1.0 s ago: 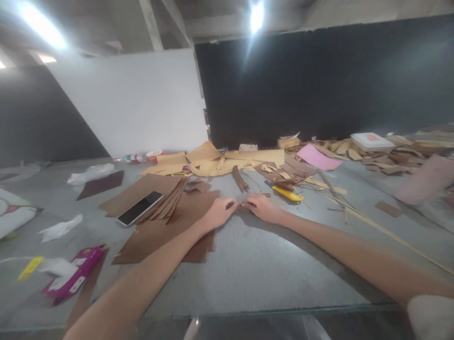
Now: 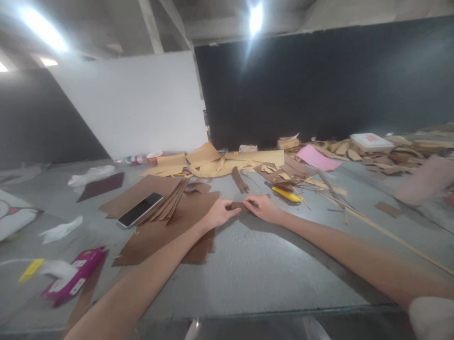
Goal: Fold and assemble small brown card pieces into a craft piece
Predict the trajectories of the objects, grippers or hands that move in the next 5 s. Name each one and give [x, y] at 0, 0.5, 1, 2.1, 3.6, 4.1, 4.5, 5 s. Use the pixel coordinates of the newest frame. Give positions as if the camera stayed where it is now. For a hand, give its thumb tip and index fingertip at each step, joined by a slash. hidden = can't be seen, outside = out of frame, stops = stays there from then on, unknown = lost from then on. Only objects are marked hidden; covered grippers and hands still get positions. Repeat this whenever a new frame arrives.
small brown card piece: [238, 205] [238, 203] [239, 203] [243, 203] [244, 203] [245, 203] stops
left hand: [242, 209]/[237, 216] [242, 208]/[236, 214] [242, 208]/[236, 214] [232, 210]/[244, 207] [230, 216]/[248, 208] stops
right hand: [243, 202]/[245, 209] [245, 200]/[247, 206] [246, 197]/[250, 208] [246, 207]/[246, 207] [246, 202]/[251, 205] [246, 202]/[248, 203] [249, 202]/[256, 212] [249, 206]/[259, 216]

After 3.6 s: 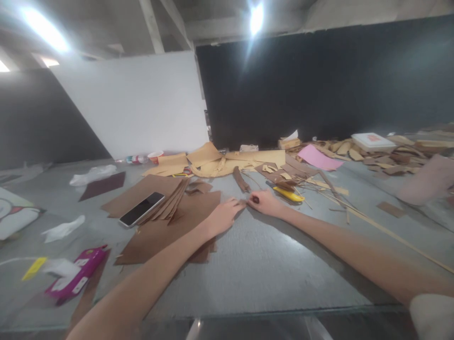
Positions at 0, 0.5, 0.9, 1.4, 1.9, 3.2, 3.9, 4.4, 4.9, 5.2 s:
left hand: [231, 215]/[249, 207] [233, 216]/[249, 210] [231, 215]/[248, 209] [232, 214]/[249, 208] [233, 214]/[247, 210] [239, 213]/[245, 217] [236, 213]/[247, 210] stops
right hand: [247, 201]/[252, 205] [247, 201]/[249, 203] [250, 201]/[257, 212] [250, 205]/[260, 216] [249, 203]/[257, 213] [248, 199]/[251, 205] [247, 202]/[250, 204] [248, 206]/[251, 212] stops

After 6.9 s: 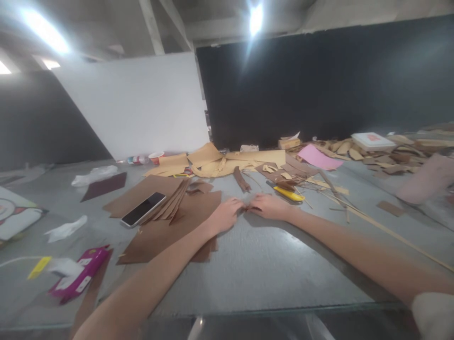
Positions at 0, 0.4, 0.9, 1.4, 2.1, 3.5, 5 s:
left hand: [233, 212]/[246, 212] [232, 212]/[246, 209] [241, 203]/[238, 211] [241, 204]/[238, 212] [242, 205]/[238, 212] [245, 212]/[242, 219] [240, 204]/[238, 212]
right hand: [248, 211]/[251, 213] [249, 210]/[250, 213] [245, 200]/[249, 206] [245, 203]/[247, 206] [242, 207]/[251, 210] [243, 208]/[253, 215] [247, 202]/[244, 203]

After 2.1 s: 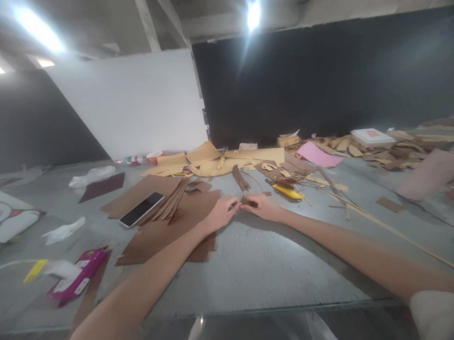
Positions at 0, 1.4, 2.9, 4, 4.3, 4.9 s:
left hand: [241, 204]/[237, 211] [244, 211]/[241, 218] [239, 203]/[237, 211] [237, 198]/[238, 199] [236, 197]/[236, 199] [242, 203]/[241, 204]
right hand: [241, 206]/[250, 209] [242, 207]/[252, 214] [245, 201]/[243, 202] [246, 205]/[240, 208] [249, 201]/[242, 202] [244, 202]/[248, 208]

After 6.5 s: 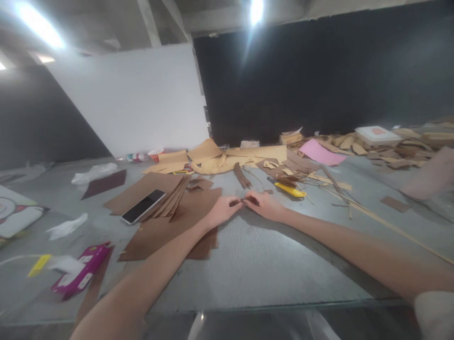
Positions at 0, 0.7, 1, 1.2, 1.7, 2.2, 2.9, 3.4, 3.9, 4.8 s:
small brown card piece: [242, 200] [242, 200] [242, 201] [242, 201] [242, 201] [243, 201] [250, 191] stops
long brown card strip: [241, 176] [241, 176] [241, 176] [241, 176] [241, 176] [241, 176] [241, 176] [240, 178] [228, 191] [230, 193]
left hand: [244, 204]/[241, 211] [244, 204]/[241, 211] [244, 205]/[241, 211] [243, 204]/[241, 211] [243, 204]/[241, 211] [243, 204]/[242, 210] [234, 198]/[240, 197] [238, 192]/[250, 186] [249, 199]/[251, 195] [240, 198]/[242, 194]
right hand: [245, 202]/[247, 205] [245, 202]/[246, 205] [245, 203]/[246, 205] [245, 203]/[247, 205] [245, 202]/[246, 205] [246, 203]/[248, 206] [252, 191]/[249, 192] [252, 191]/[251, 194] [254, 188]/[259, 192] [253, 186]/[256, 187]

